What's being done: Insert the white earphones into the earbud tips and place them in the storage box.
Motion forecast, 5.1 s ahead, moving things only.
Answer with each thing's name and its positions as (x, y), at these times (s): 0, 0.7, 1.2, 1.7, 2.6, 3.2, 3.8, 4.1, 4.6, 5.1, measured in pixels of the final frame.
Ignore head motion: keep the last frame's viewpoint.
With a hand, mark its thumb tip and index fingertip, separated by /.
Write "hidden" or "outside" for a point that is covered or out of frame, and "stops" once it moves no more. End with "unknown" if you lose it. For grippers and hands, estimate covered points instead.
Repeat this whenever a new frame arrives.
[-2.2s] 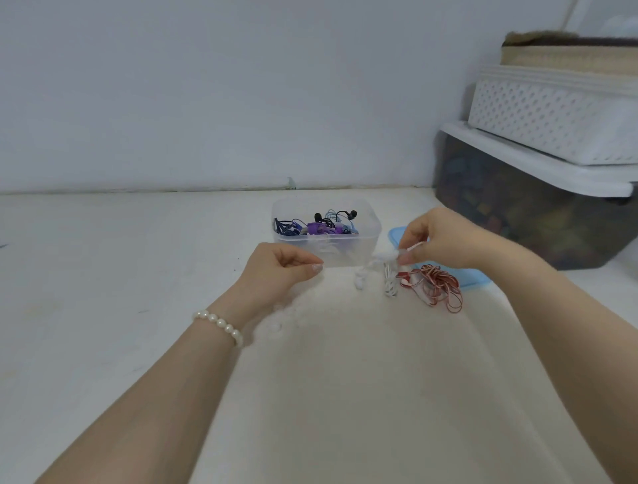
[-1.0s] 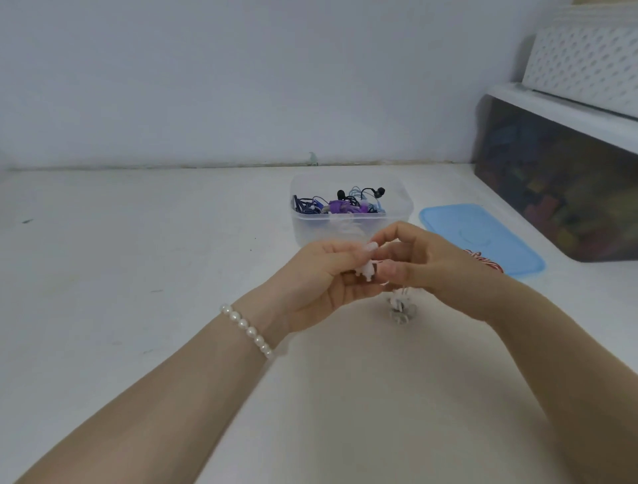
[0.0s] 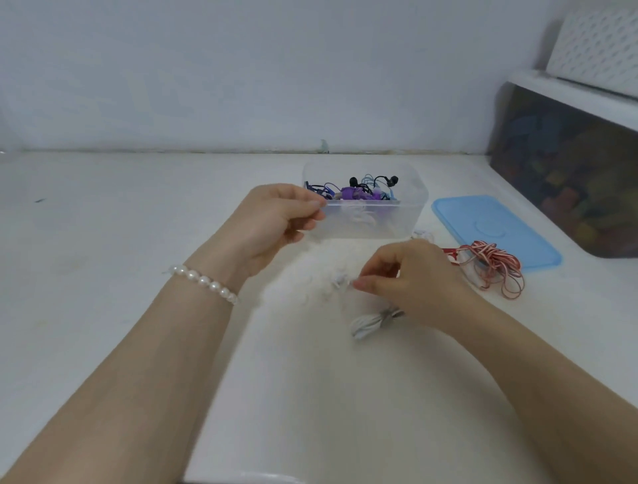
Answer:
white earphones with gray strap: (375, 319) (382, 309) (391, 301) (403, 290) (402, 291) (404, 293) (403, 293) (408, 292) (411, 295) (419, 283)
translucent earbud tip: hidden hidden hidden (376, 236) (384, 242) (384, 248) (380, 244) (385, 239) (421, 218) (433, 210)
left hand: (318, 209)/(326, 205) (329, 251)/(328, 249) (338, 266)/(340, 267) (371, 242)/(379, 235) (383, 245)/(394, 242) (379, 250)/(386, 242) (377, 251)/(386, 238) (379, 244)/(386, 234) (362, 282)/(398, 252) (381, 275)/(379, 272)
right hand: (350, 280)/(358, 280) (391, 245)/(384, 237) (386, 244)/(390, 236) (399, 227)/(398, 228) (394, 231)/(394, 241) (393, 232)/(392, 242) (384, 234)/(386, 244) (397, 224)/(394, 234) (423, 207)/(416, 220) (433, 199)/(434, 211)

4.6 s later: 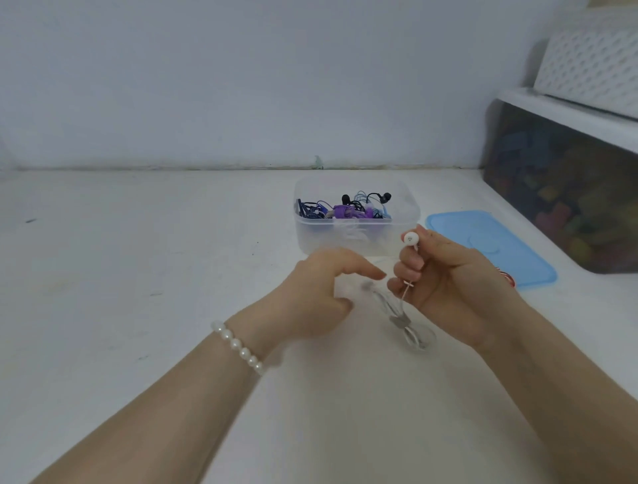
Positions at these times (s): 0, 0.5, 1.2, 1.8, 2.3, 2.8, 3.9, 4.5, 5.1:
white earphones with gray strap: (403, 318) (411, 304) (378, 323) (370, 328) (385, 313) (383, 301) (373, 309) stops
translucent earbud tip: (411, 239) (423, 230) hidden hidden hidden hidden hidden hidden hidden
left hand: (354, 303)/(389, 273) (374, 296)/(372, 292) (345, 259)/(356, 254) (334, 256)/(334, 255) (327, 294)/(324, 292) (356, 266)/(358, 262) (359, 267)/(366, 260) (364, 273)/(372, 264) (364, 267)/(373, 257)
right hand: (413, 227)/(406, 241) (423, 219)/(424, 232) (363, 277)/(363, 290) (362, 258)/(365, 247) (402, 241)/(387, 232) (376, 254)/(371, 241) (372, 262)/(369, 258) (371, 267)/(366, 263) (370, 258)/(372, 255)

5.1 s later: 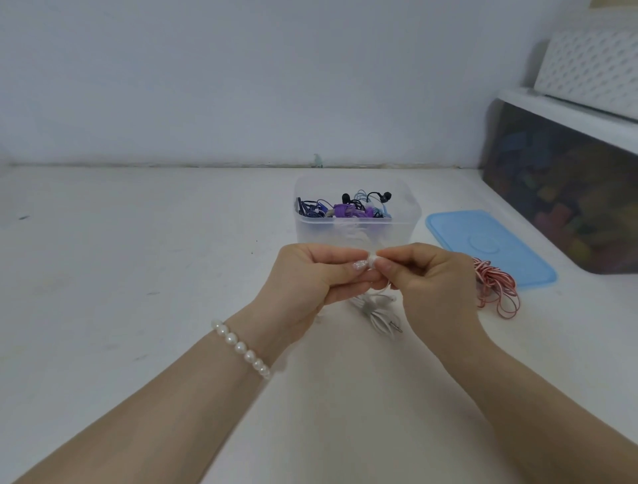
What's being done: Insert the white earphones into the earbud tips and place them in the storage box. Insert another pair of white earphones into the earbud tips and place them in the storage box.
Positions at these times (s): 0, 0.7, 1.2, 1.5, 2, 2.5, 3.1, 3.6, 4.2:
white earphones with gray strap: (374, 308) (374, 307) (370, 312) (373, 326) (368, 314) (360, 316) (395, 187) (389, 206) (389, 206)
white bundled earphones: hidden hidden hidden hidden hidden hidden (419, 269) (419, 269) (409, 258)
left hand: (366, 266)/(374, 256) (362, 254)/(368, 247) (368, 262)/(370, 256) (372, 266)/(369, 260) (371, 265)/(375, 256) (357, 260)/(356, 257) (338, 243)/(344, 236) (342, 263)/(343, 257) (331, 259)/(333, 252)
right hand: (372, 257)/(373, 255) (381, 250)/(377, 241) (384, 261)/(368, 253) (378, 265)/(371, 260) (376, 263)/(369, 256) (365, 334)/(359, 246) (400, 198)/(415, 182) (390, 175)/(396, 193) (418, 251)/(416, 238)

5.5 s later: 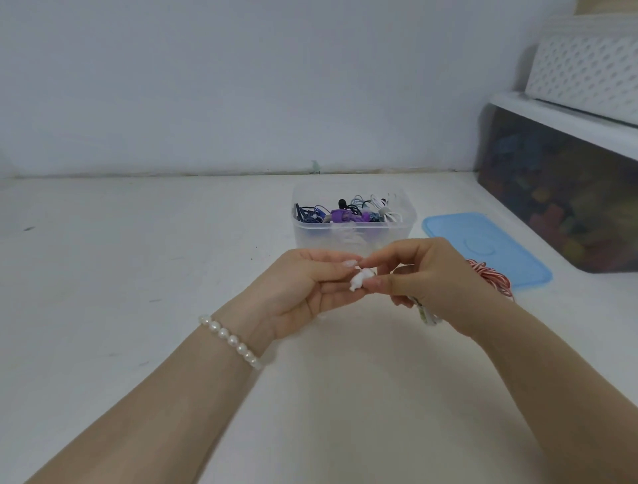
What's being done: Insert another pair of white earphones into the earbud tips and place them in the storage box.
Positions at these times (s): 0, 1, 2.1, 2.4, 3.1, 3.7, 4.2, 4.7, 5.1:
white bundled earphones: (421, 302) (402, 311) (416, 298) (421, 303) (419, 314) (385, 293) (409, 310) (394, 314) (400, 315)
left hand: (358, 268)/(372, 262) (300, 308)/(305, 297) (355, 263)/(358, 259) (356, 261)/(361, 258) (357, 269)/(363, 263) (356, 267)/(362, 259) (351, 261)/(356, 254) (351, 258)/(351, 259) (335, 269)/(337, 264)
right hand: (361, 286)/(358, 271) (370, 274)/(364, 277) (369, 254)/(364, 249) (369, 258)/(365, 256) (365, 263)/(362, 264) (365, 256)/(357, 259) (361, 257)/(355, 254) (362, 259)/(351, 256) (356, 261)/(349, 257)

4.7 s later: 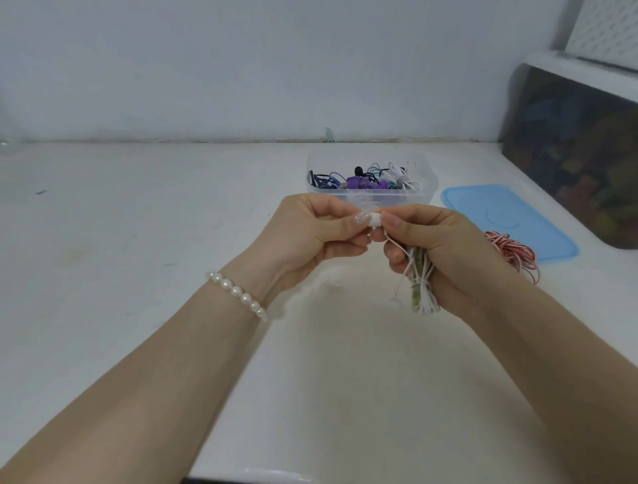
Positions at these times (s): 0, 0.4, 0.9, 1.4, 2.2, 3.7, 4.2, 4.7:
white bundled earphones: (420, 277) (424, 279) (438, 276) (430, 268) (436, 259) (421, 266) (426, 264) (427, 261)
translucent earbud tip: (371, 219) (366, 226) (381, 226) (385, 211) hidden hidden hidden hidden
translucent earbud tip: hidden hidden hidden hidden (398, 244) (387, 230) (379, 221) (376, 220)
left hand: (370, 223)/(370, 225) (352, 236)/(355, 230) (343, 284)/(347, 279) (371, 246)/(375, 238) (400, 250)/(404, 262) (386, 238)/(397, 238) (380, 226)/(386, 223) (374, 225)/(385, 219)
right hand: (383, 224)/(370, 221) (375, 227)/(368, 224) (388, 224)/(383, 223) (396, 211)/(386, 213) (416, 195)/(410, 195) (391, 215)/(381, 217) (396, 211)/(394, 213) (396, 209)/(393, 208)

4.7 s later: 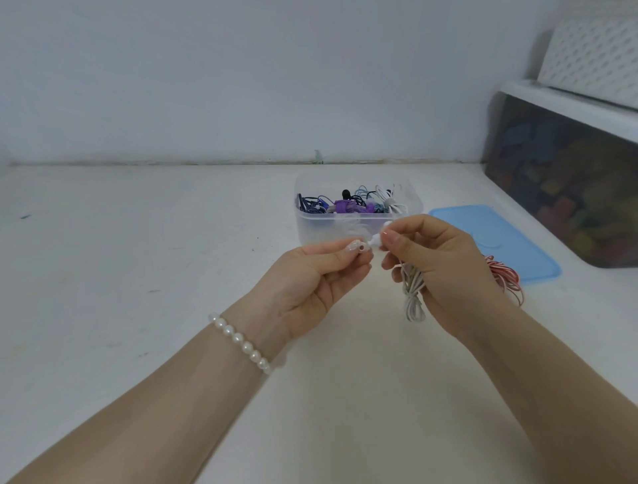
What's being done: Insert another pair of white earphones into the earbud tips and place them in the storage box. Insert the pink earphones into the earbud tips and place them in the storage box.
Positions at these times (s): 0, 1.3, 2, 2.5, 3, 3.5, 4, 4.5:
white bundled earphones: (413, 286) (411, 297) (403, 286) (391, 297) (404, 287) (405, 260) (367, 192) (364, 209)
left hand: (360, 251)/(371, 244) (365, 254)/(374, 248) (365, 248)/(368, 237) (368, 249)/(383, 246) (362, 250)/(377, 241) (340, 235)/(346, 230) (342, 246)/(346, 246) (344, 252)/(347, 250)
right hand: (381, 235)/(378, 234) (376, 241)/(377, 243) (378, 235)/(377, 237) (376, 238)/(364, 238) (371, 239)/(368, 235) (376, 223)/(379, 192) (352, 158)/(362, 140) (415, 185)/(413, 181)

